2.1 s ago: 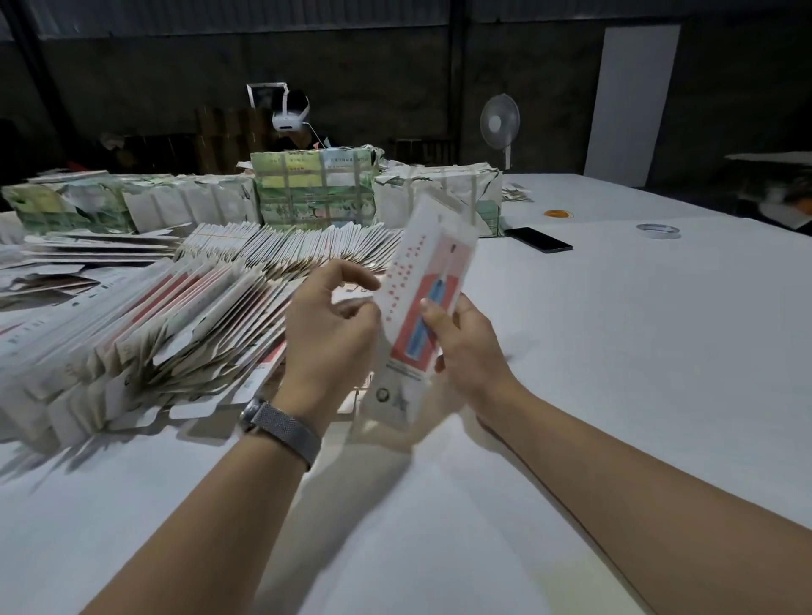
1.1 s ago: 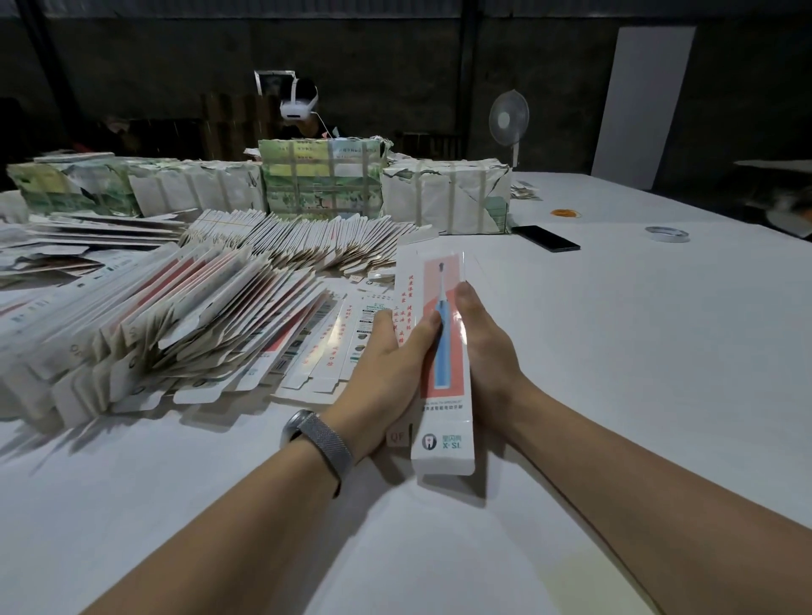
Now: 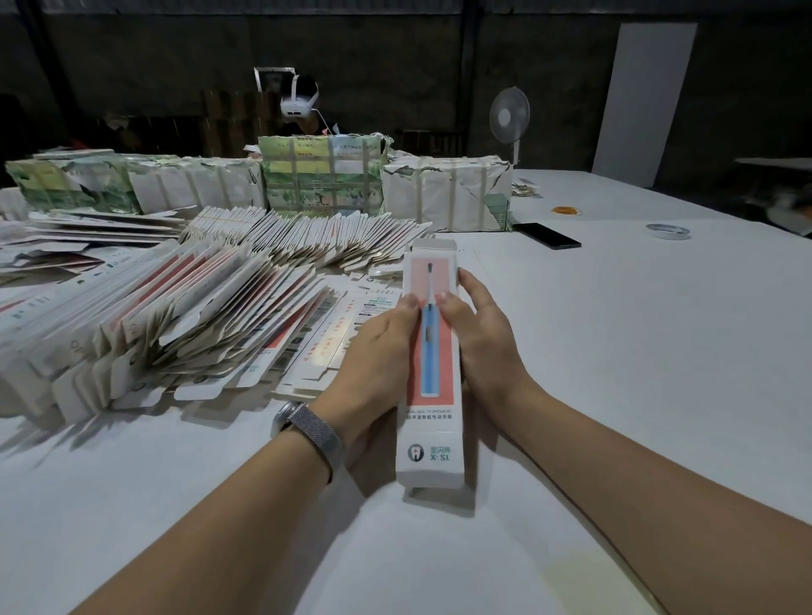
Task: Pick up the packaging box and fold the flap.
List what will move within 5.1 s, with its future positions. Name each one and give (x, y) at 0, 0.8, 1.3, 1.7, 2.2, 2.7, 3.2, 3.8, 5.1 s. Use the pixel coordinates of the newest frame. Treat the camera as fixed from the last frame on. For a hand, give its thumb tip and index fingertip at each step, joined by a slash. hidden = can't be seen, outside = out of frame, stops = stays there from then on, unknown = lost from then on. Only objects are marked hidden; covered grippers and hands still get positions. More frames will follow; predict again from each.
white and pink toothbrush box: (430, 358) (430, 376) (430, 388) (434, 397) (432, 395) (434, 396) (436, 410) (436, 413) (439, 422)
left hand: (413, 291)/(442, 334) (407, 290)/(408, 277) (403, 306)/(417, 293) (418, 313)/(430, 300) (415, 316)/(423, 296) (416, 313)/(425, 299) (431, 321)/(441, 300) (439, 322)/(454, 306) (439, 329)/(441, 295)
right hand: (433, 291)/(438, 267) (437, 302)/(428, 270) (437, 301)/(431, 290) (442, 295)/(447, 292) (442, 306)/(434, 298) (436, 306)/(432, 300) (444, 297)/(442, 314) (433, 303)/(440, 314) (453, 305)/(445, 311)

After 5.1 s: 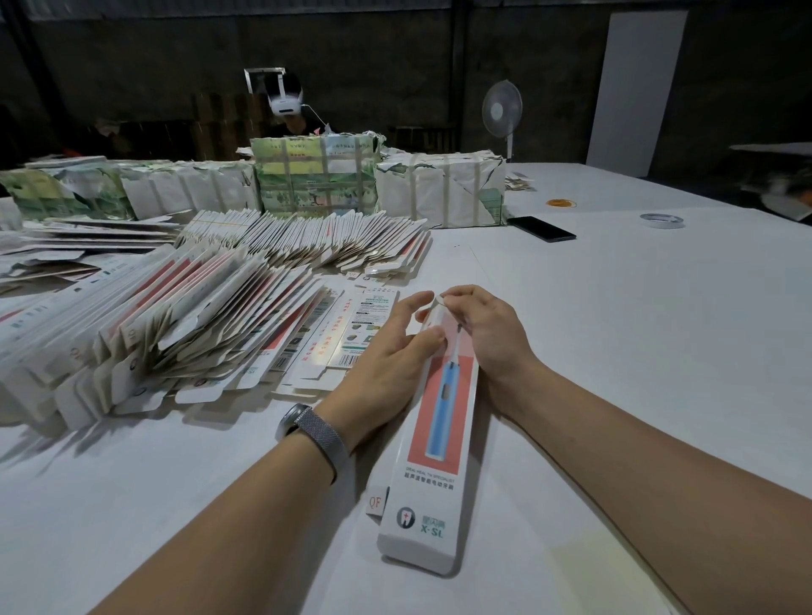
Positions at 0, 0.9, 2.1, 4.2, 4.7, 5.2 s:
white and pink toothbrush box: (439, 416) (437, 415) (437, 395) hidden hidden outside
left hand: (436, 325)/(436, 291) (435, 328)/(444, 298) (408, 315)/(411, 292) unknown
right hand: (449, 301)/(441, 307) (449, 299)/(440, 306) (427, 294)/(440, 292) unknown

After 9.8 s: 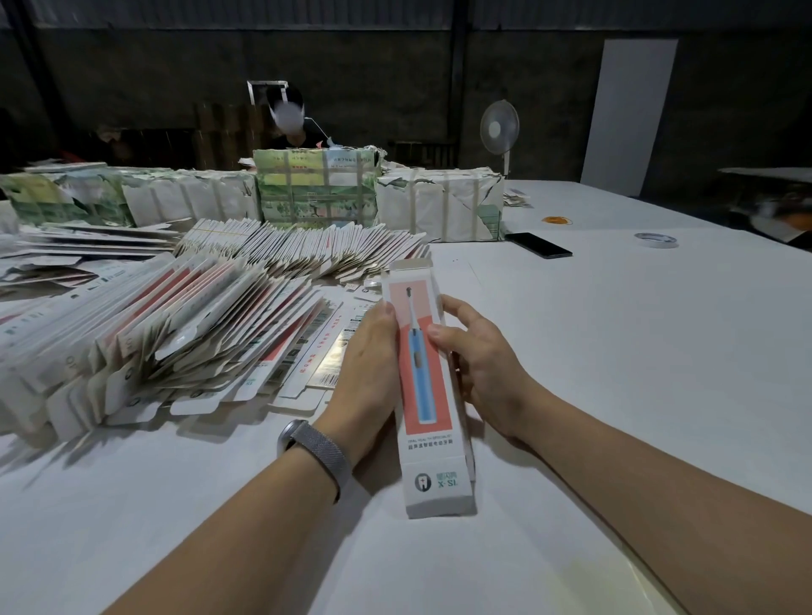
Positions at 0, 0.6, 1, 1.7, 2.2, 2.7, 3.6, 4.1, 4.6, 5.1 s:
white and pink toothbrush box: (422, 383) (430, 391) (433, 399) (441, 407) (445, 406) (449, 404) (450, 424) (442, 427) stops
left hand: (387, 298)/(415, 310) (410, 312)/(409, 298) (407, 323)/(414, 307) (421, 319)/(413, 301) (422, 322)/(423, 309) (427, 322)/(422, 305) (442, 338)/(439, 316) (445, 340)/(446, 317) stops
right hand: (429, 326)/(419, 302) (436, 320)/(435, 289) (439, 321)/(429, 311) (441, 317)/(434, 311) (444, 312)/(430, 311) (444, 312)/(432, 304) (443, 313)/(446, 330) (451, 319)/(449, 333) (455, 315)/(448, 327) (456, 315)/(447, 326)

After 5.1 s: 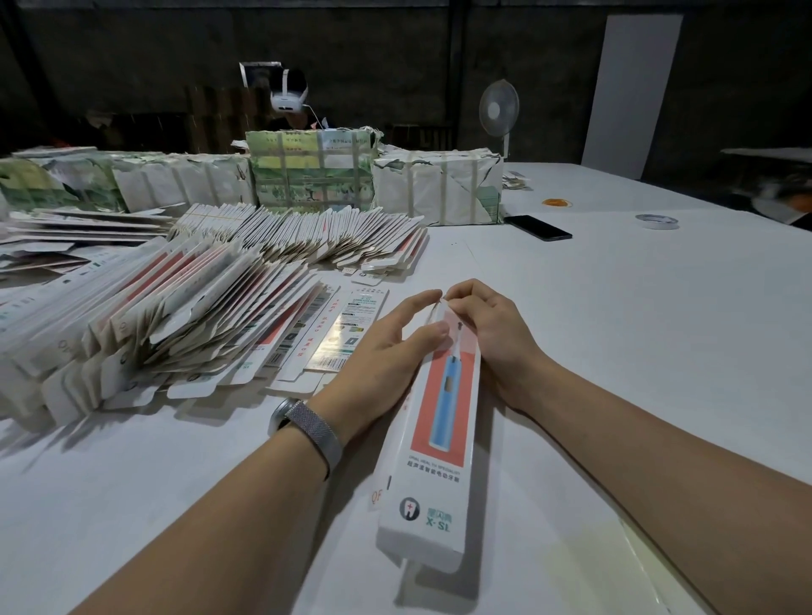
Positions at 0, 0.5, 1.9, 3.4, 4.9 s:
white and pink toothbrush box: (443, 408) (445, 413) (452, 390) (809, 385) hidden
left hand: (442, 326)/(444, 294) (445, 327)/(445, 299) (426, 304)/(422, 284) (419, 325)/(423, 300) (416, 341)/(435, 334)
right hand: (454, 296)/(445, 307) (453, 294)/(442, 311) (449, 288)/(453, 290) (740, 357)/(734, 319) (448, 333)/(431, 334)

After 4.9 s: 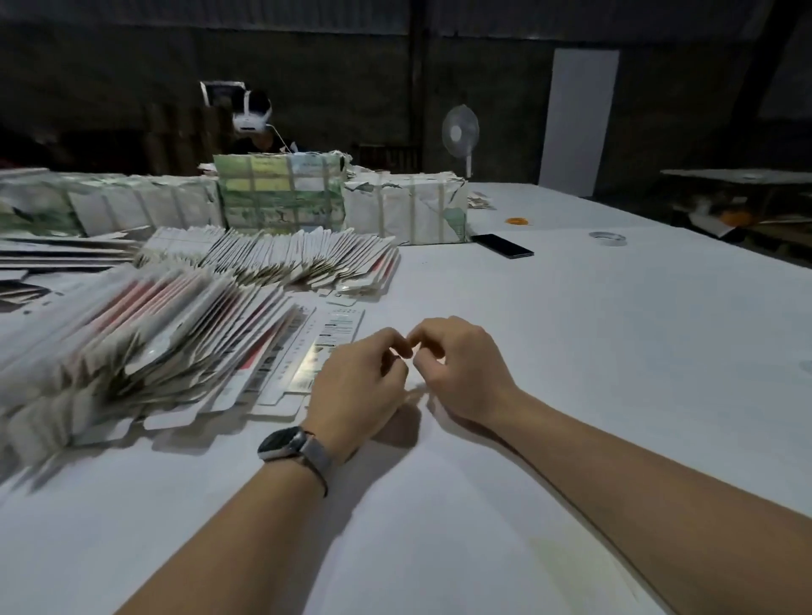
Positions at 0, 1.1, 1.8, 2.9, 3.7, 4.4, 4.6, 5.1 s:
white and pink toothbrush box: (317, 355) (331, 355) (406, 336) (393, 353) (408, 371) (414, 387) (413, 395) (412, 399)
left hand: (392, 360)/(410, 353) (354, 358)/(366, 316) (366, 331)/(365, 300) (386, 312)/(385, 324) (386, 310)/(421, 345) (389, 323)/(401, 337) (376, 310)/(392, 325) (377, 311)/(388, 309)
right hand: (422, 351)/(406, 353) (425, 349)/(409, 351) (438, 311)/(415, 312) (407, 331)/(399, 292) (413, 321)/(423, 292) (415, 331)/(419, 292) (413, 338)/(412, 298) (409, 336)/(404, 301)

